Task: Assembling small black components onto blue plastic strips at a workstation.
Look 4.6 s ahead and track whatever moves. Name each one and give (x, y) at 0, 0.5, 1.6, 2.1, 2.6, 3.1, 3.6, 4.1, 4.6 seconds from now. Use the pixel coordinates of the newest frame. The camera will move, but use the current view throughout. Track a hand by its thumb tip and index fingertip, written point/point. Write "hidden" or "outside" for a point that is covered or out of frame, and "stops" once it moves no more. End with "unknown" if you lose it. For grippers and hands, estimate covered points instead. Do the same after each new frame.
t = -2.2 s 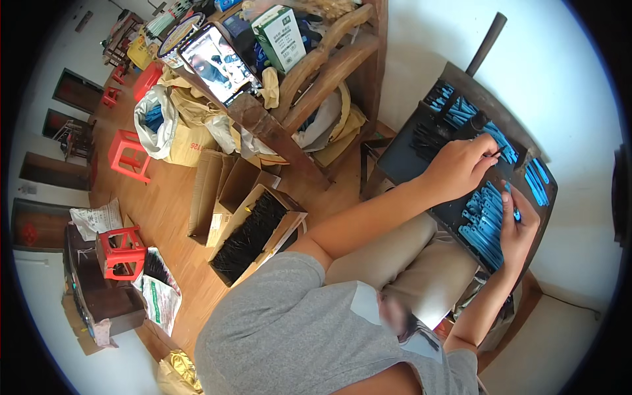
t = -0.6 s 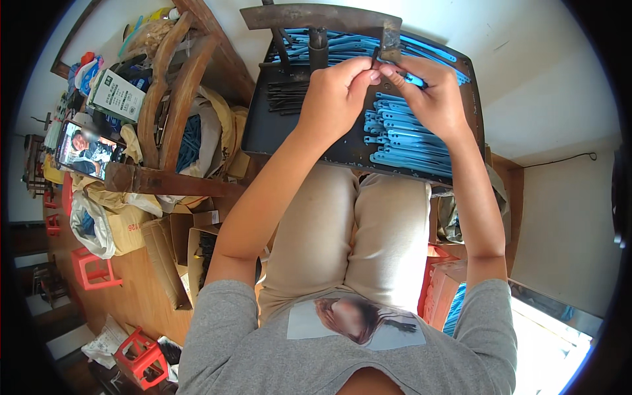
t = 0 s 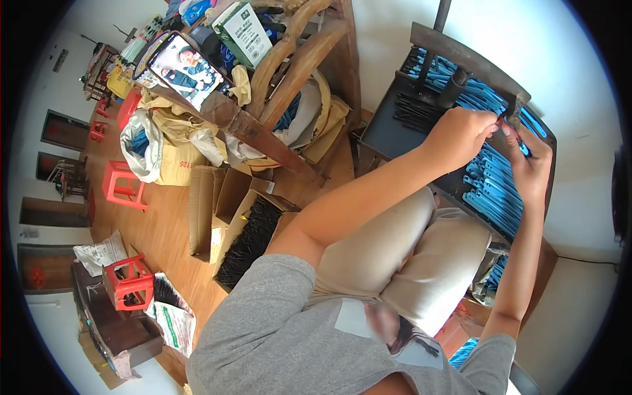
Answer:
blue plastic strip: (521, 145) (518, 158) (531, 161) (530, 172) (530, 170) (548, 173) (562, 181) (558, 169) (538, 144)
thin black component: (501, 118) (497, 129) (514, 154) (531, 156) (532, 156) (549, 168) (571, 174) (564, 163) (536, 140)
left hand: (492, 128)/(491, 128) (491, 146)/(488, 141) (487, 354)/(521, 345) (480, 363)/(506, 359) (471, 372)/(486, 370) (443, 353)/(453, 352) (424, 360)/(426, 359) (442, 259)/(441, 287) (447, 140)/(460, 141)
right hand: (506, 130)/(506, 120) (496, 139)/(500, 131) (515, 147)/(512, 140) (519, 150)/(515, 155) (520, 151)/(516, 159) (541, 151)/(531, 162) (566, 156)/(556, 148) (560, 143)/(548, 147) (527, 131)/(532, 142)

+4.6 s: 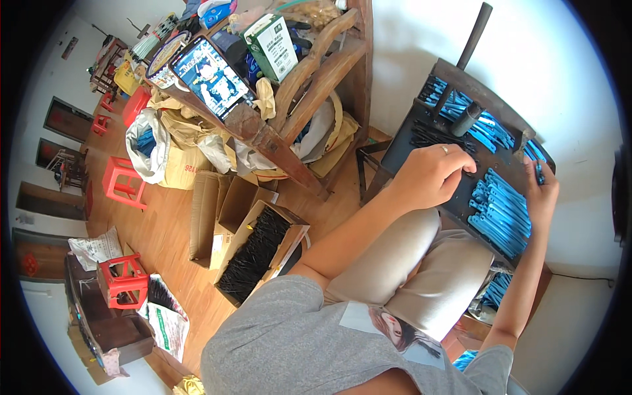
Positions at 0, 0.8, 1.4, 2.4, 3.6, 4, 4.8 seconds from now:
blue plastic strip: (538, 171) (525, 171) (511, 164) (523, 167) (515, 168) (514, 168) (519, 159)
thin black component: (537, 167) (523, 167) hidden hidden (512, 165) (512, 165) hidden
left hand: (458, 168)/(470, 169) (451, 170)/(459, 169) (446, 159)/(451, 160) (454, 162)/(458, 162) (440, 163)/(452, 162) stops
right hand: (529, 158)/(532, 168) (514, 162)/(521, 163) (497, 154)/(506, 158) (511, 152)/(518, 162) (508, 171)/(514, 153) (518, 174)/(519, 166) (519, 158)/(526, 135)

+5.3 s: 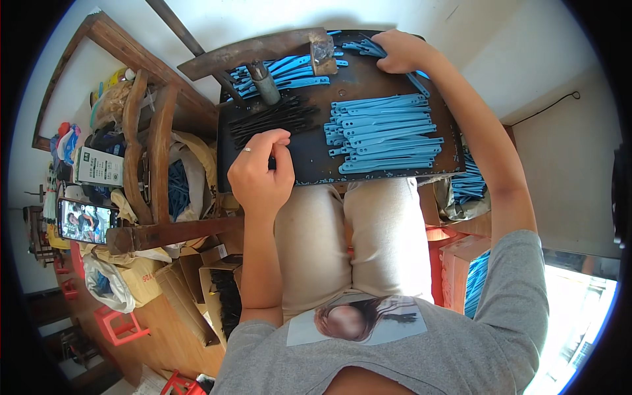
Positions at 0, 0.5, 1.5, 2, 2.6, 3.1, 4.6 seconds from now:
bunch of assembled blue and black strips: (381, 50) (422, 25) (359, 55) (377, 56) stops
left hand: (276, 143)/(283, 134) (275, 142)/(285, 132) (285, 148)/(289, 133) (292, 150)/(293, 145) (290, 144)/(295, 133) (278, 138)/(280, 126) (294, 137)/(287, 130)
right hand: (383, 59)/(377, 43) (401, 8)/(411, 11) (354, 70)/(354, 43) (377, 106)/(362, 96) (371, 106)/(365, 96) (364, 108)/(365, 99) (387, 107)/(366, 96)

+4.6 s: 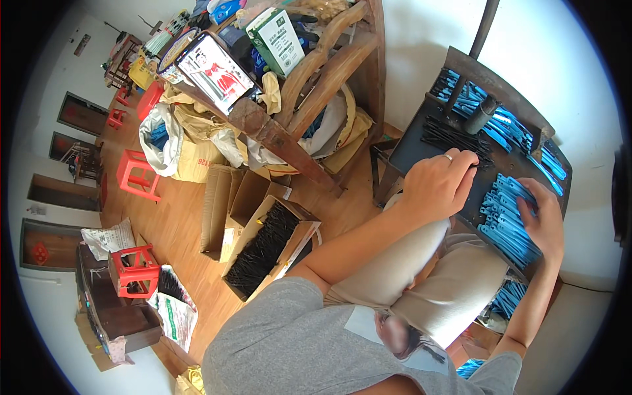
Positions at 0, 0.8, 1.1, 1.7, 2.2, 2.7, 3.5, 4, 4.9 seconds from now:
thin black component: (475, 166) (476, 167) (477, 166) (476, 168) (476, 169) (478, 168) (486, 175) (499, 182) (489, 183)
right hand: (528, 202)/(522, 183) (510, 195)/(513, 182) (513, 192)/(517, 180) (510, 200)/(520, 198) (514, 207)/(516, 183) (519, 212)/(514, 188) (519, 210)/(516, 194) (507, 203)/(512, 187) (511, 213)/(521, 207)

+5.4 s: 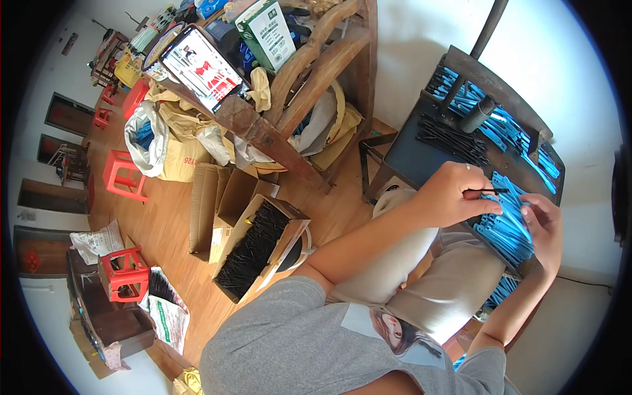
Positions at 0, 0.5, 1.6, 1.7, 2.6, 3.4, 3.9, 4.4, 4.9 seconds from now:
blue plastic strip: (516, 219) hidden (513, 240) (516, 241) (512, 246) (509, 247) (505, 246) stops
thin black component: (487, 191) (483, 187) hidden hidden (487, 226) (485, 231) stops
left hand: (495, 212)/(479, 199) (486, 220)/(491, 179) (472, 222)/(464, 221) (469, 216)/(463, 220) (468, 238)/(475, 226) (468, 244)/(474, 232) stops
right hand: (520, 209)/(519, 206) (525, 243)/(528, 230) (486, 242)/(489, 233) (485, 241)/(489, 232) (484, 230)/(493, 220) (487, 232)/(493, 222) (480, 231)/(488, 223) stops

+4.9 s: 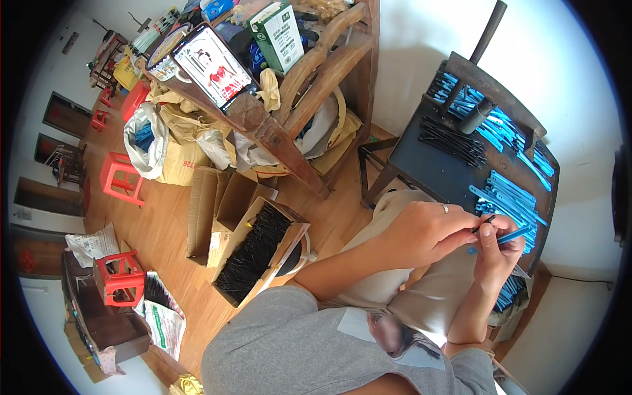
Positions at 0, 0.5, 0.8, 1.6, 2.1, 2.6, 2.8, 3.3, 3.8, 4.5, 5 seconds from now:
thin black component: (484, 224) (483, 226) (483, 229) (482, 239) (480, 239) (481, 239) (481, 238) (480, 237) (484, 236) (510, 203) (498, 192)
left hand: (470, 238)/(476, 223) (468, 241)/(475, 224) (466, 244)/(472, 230) (455, 260)/(459, 247) (457, 258)/(460, 246) (458, 258)/(460, 246) (460, 257)/(460, 245) (468, 252)/(469, 234) (473, 248)/(473, 232) (496, 213)/(498, 199) (491, 205)/(489, 190)
right hand: (483, 229)/(488, 221) (481, 231)/(488, 223) (483, 232)/(487, 225) (489, 237)/(493, 228) (489, 240)/(491, 231) (484, 240)/(487, 235) (486, 239)/(487, 233) (482, 240)/(483, 234) (484, 242)/(485, 233) (533, 257)/(490, 250) (506, 249)/(473, 245)

